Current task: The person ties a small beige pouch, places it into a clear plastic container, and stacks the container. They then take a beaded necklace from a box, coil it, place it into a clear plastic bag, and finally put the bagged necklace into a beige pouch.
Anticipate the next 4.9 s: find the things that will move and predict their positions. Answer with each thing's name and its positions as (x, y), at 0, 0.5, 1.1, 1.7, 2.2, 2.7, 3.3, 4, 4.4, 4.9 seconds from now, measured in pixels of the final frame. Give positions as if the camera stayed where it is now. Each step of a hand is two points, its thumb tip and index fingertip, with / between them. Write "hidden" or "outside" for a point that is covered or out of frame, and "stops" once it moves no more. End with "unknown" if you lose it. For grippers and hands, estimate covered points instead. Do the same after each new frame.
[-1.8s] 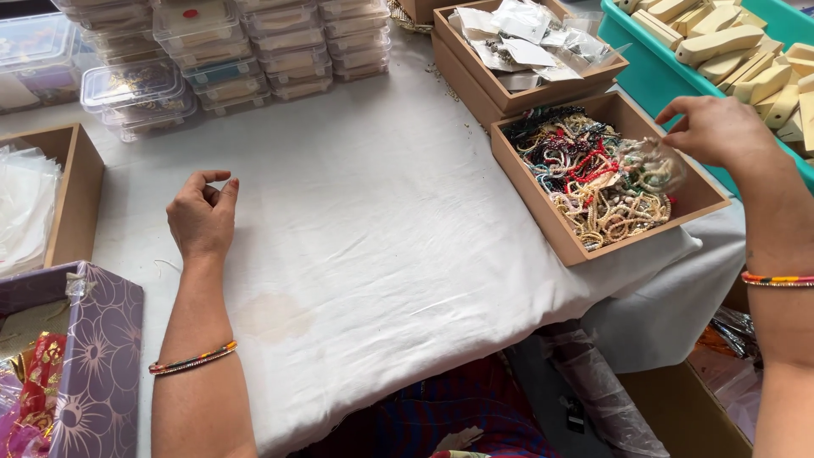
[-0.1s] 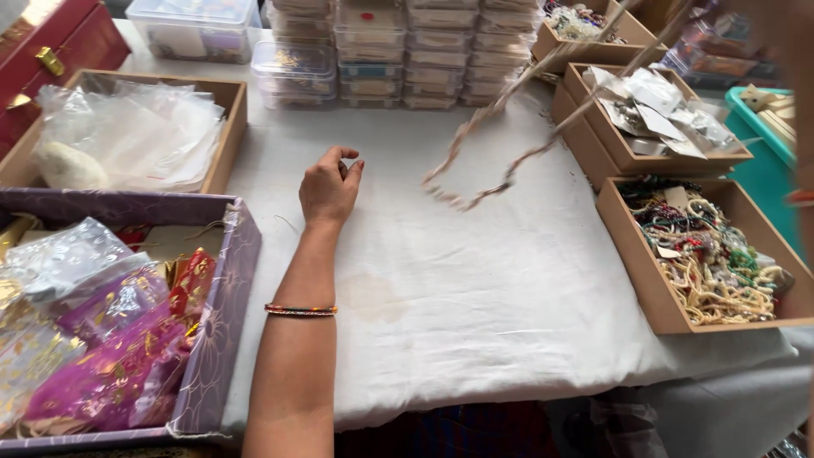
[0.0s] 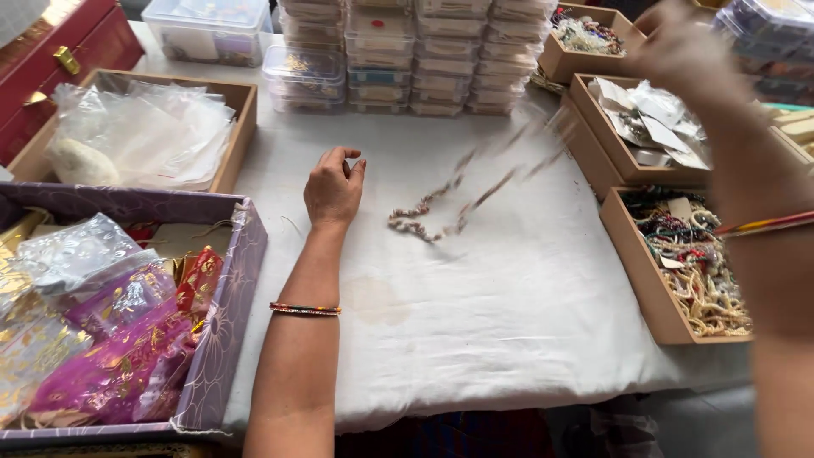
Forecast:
brown and white beaded necklace: (464, 197) (424, 197) (412, 179) (429, 169) (411, 181) (416, 179) (411, 181) (428, 189) (438, 187) (431, 186)
left hand: (365, 163)/(358, 158) (371, 190)/(372, 178) (330, 165)/(319, 155) (387, 194)/(379, 183) (316, 161)/(326, 151) (333, 176)/(314, 145) (309, 181)/(299, 137) (354, 173)/(313, 134) (383, 193)/(381, 158) (375, 182)/(354, 136)
right hand: (630, 61)/(641, 37) (452, 170)/(461, 146) (500, 167)/(493, 141) (464, 169)/(465, 157) (473, 165)/(476, 144) (480, 160)/(494, 151) (495, 172)/(497, 159) (481, 157)/(496, 135) (462, 169)/(479, 147) (461, 166)/(473, 132)

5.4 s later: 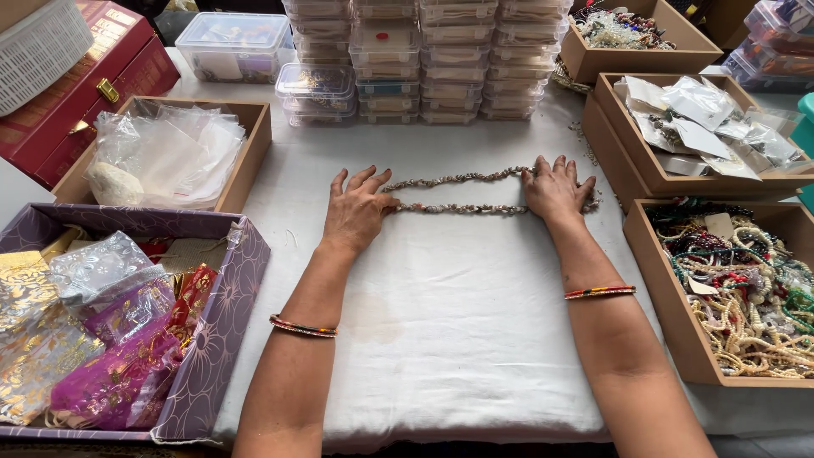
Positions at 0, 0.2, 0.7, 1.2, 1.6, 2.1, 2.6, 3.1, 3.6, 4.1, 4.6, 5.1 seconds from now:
brown and white beaded necklace: (464, 193) (447, 191) (427, 184) (430, 185) (431, 184) (450, 190) (441, 209) (440, 202) (436, 203) (420, 195) (421, 209) (389, 180)
left hand: (387, 203)/(396, 208) (349, 195)/(353, 199) (389, 197)/(369, 164) (386, 202)/(370, 172) (408, 216)/(405, 180) (377, 194)/(366, 187) (396, 169)/(398, 171) (374, 158)/(391, 182) (409, 182)/(415, 199) (396, 167)/(409, 147) (419, 203)/(415, 206) (388, 192)/(390, 154)
right hand: (523, 173)/(539, 157) (532, 175)/(541, 161) (474, 182)/(484, 147) (480, 185)/(503, 157) (446, 203)/(455, 162) (538, 181)/(527, 163) (431, 197)/(430, 162) (447, 168)/(442, 162) (427, 187)/(435, 170) (421, 196)/(422, 182) (431, 185)/(434, 184) (418, 211)/(415, 196)

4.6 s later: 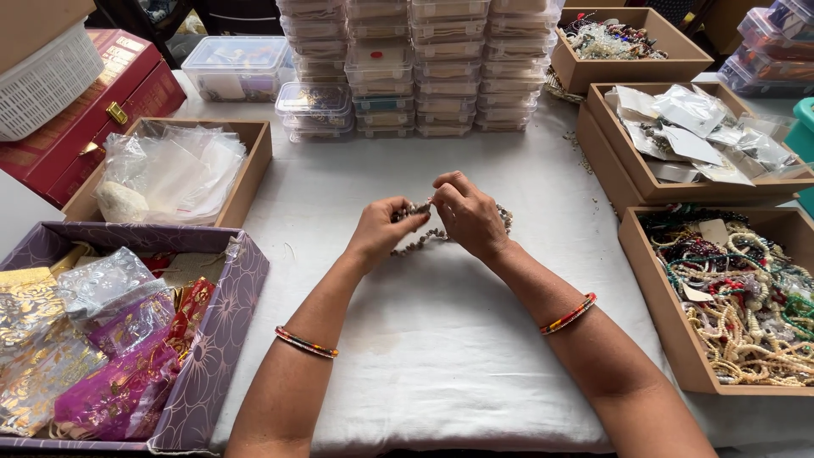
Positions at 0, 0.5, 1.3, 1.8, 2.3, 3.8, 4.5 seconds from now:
brown and white beaded necklace: (426, 221) (394, 193) (416, 190) (414, 196) (421, 212) (387, 201) (390, 203)
left hand: (424, 215)/(419, 219) (393, 205)/(395, 169) (402, 182)/(410, 183) (411, 186)/(420, 186) (423, 219)/(426, 211) (365, 181)/(375, 188) (378, 180)/(385, 188)
right hand: (435, 198)/(438, 197) (423, 224)/(419, 209) (436, 208)/(440, 194) (411, 233)/(424, 223) (430, 200)/(442, 190) (419, 229)/(420, 218) (411, 228)/(405, 224)

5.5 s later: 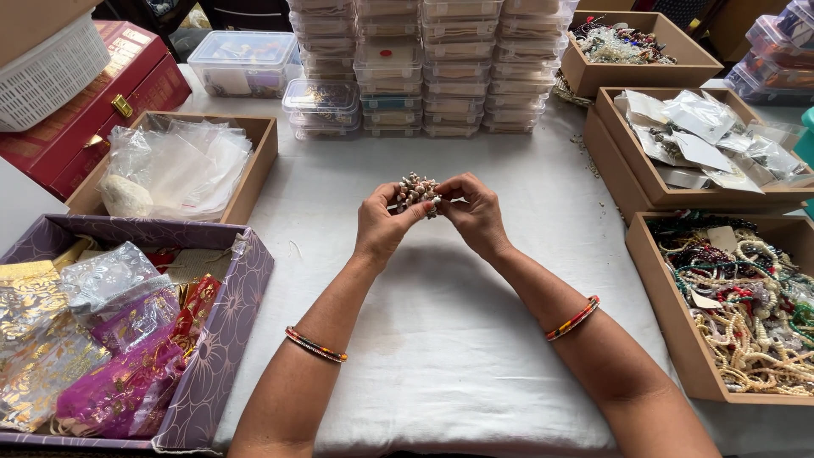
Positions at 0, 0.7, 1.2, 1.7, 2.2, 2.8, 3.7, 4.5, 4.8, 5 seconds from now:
brown and white beaded necklace: (416, 195) (414, 203) (412, 207) (416, 207) (413, 209) (416, 201) (420, 211) (425, 219) stops
left hand: (428, 205)/(420, 196) (438, 217)/(420, 205) (416, 214)/(409, 193) (418, 201)/(414, 192) (419, 204)/(414, 189) (413, 203)/(413, 186) (415, 195)/(423, 192) (416, 197)/(420, 198) (414, 199)/(414, 204) (416, 198)/(400, 191)
right hand: (435, 201)/(436, 194) (433, 203)/(433, 199) (424, 211)/(420, 187) (428, 202)/(420, 179) (423, 208)/(413, 182) (424, 205)/(422, 177) (424, 207)/(420, 174) (423, 204)/(416, 186) (421, 208)/(411, 195) (423, 208)/(413, 197)

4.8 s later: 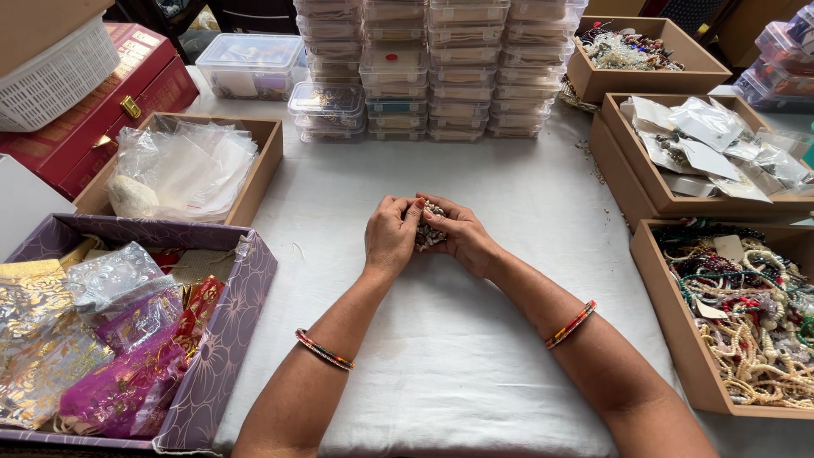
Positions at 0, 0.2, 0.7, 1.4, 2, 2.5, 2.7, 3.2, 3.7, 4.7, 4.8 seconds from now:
brown and white beaded necklace: (430, 225) (431, 226) (420, 230) (420, 231) (421, 232) (421, 231) (421, 232) (435, 215) (475, 192) (445, 202) (431, 207)
clear plastic bag: hidden hidden hidden hidden (175, 155) (156, 145) (162, 145) (361, 108) (381, 203) (375, 203) (389, 195)
left hand: (420, 201)/(421, 206) (422, 201)/(407, 193) (330, 137)/(311, 129) (164, 182)/(162, 179) (181, 198)/(215, 169) (139, 155)/(145, 152) (143, 146)/(152, 145) (367, 134)/(376, 105) (353, 196)/(357, 174) (413, 234)/(418, 213) (412, 236)/(422, 208)
right hand: (428, 210)/(418, 197) (430, 211)/(419, 199) (420, 216)/(409, 207) (420, 218)/(409, 209) (420, 221)/(411, 210) (421, 219)/(410, 209) (421, 220)/(409, 210) (434, 206)/(424, 196) (480, 177)/(484, 167) (440, 206)/(447, 169) (431, 217)/(428, 184)

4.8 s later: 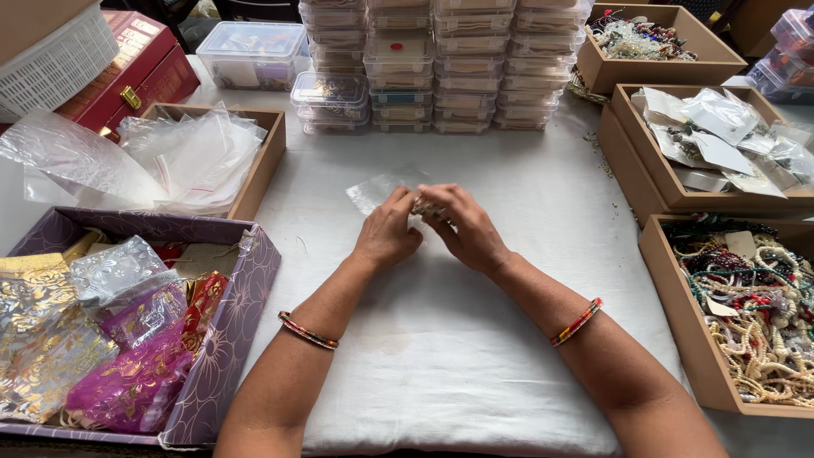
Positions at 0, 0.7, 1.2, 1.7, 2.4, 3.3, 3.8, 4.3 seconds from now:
brown and white beaded necklace: (429, 205) (423, 211) (420, 206) (412, 180) (461, 196) (413, 178) (416, 199) (388, 215)
clear plastic bag: (387, 192) (400, 181) (391, 179) (395, 178) (448, 170) (431, 149) (421, 168) (415, 187)
left hand: (410, 233)/(421, 204) (399, 222)/(430, 192) (412, 214)/(433, 187) (394, 198)/(404, 192) (421, 203)/(389, 165) (388, 195)/(377, 158) (395, 202)/(379, 161) (384, 201)/(387, 196)
right hand: (429, 215)/(426, 182) (431, 218)/(427, 208) (414, 230)/(422, 189) (413, 231)/(425, 188) (482, 141)/(486, 144) (479, 146)/(474, 148) (466, 156)/(463, 156) (458, 189)/(447, 182)

